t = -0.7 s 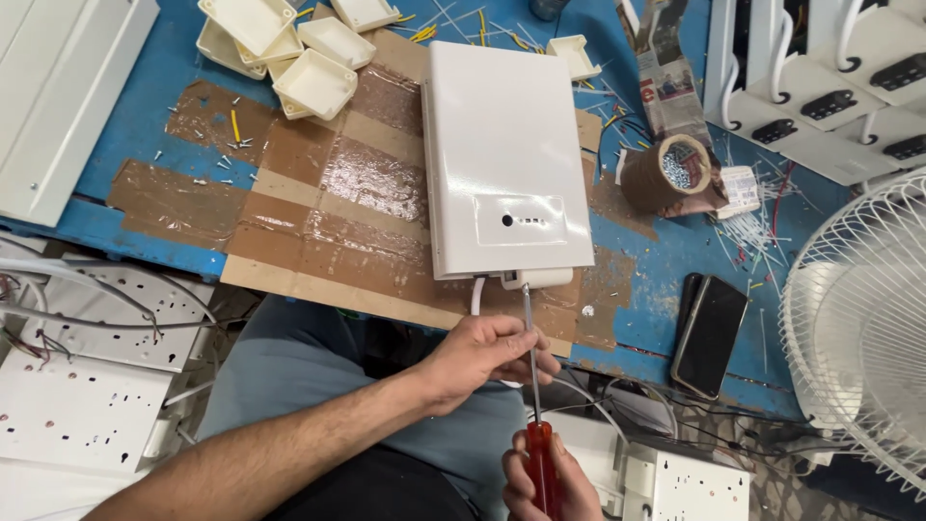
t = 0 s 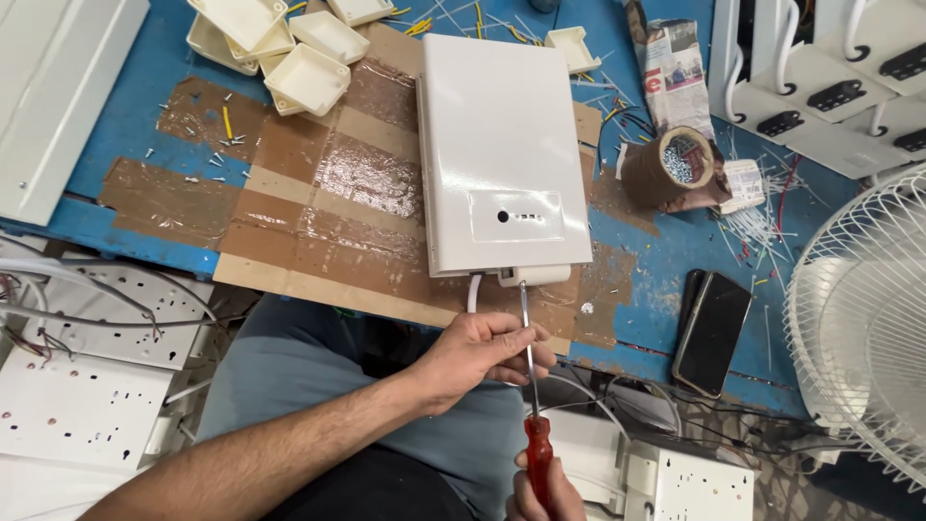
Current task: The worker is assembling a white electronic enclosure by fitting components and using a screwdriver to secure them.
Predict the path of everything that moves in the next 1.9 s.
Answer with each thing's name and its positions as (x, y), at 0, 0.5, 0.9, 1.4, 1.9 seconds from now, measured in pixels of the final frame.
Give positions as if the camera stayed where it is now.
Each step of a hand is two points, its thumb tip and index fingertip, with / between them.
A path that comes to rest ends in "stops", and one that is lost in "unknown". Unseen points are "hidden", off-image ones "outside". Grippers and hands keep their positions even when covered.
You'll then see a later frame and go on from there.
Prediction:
right hand: (556, 472)/(521, 460) (545, 463)/(539, 439) (525, 471)/(544, 450) (517, 469)/(535, 463) (519, 471)/(544, 455)

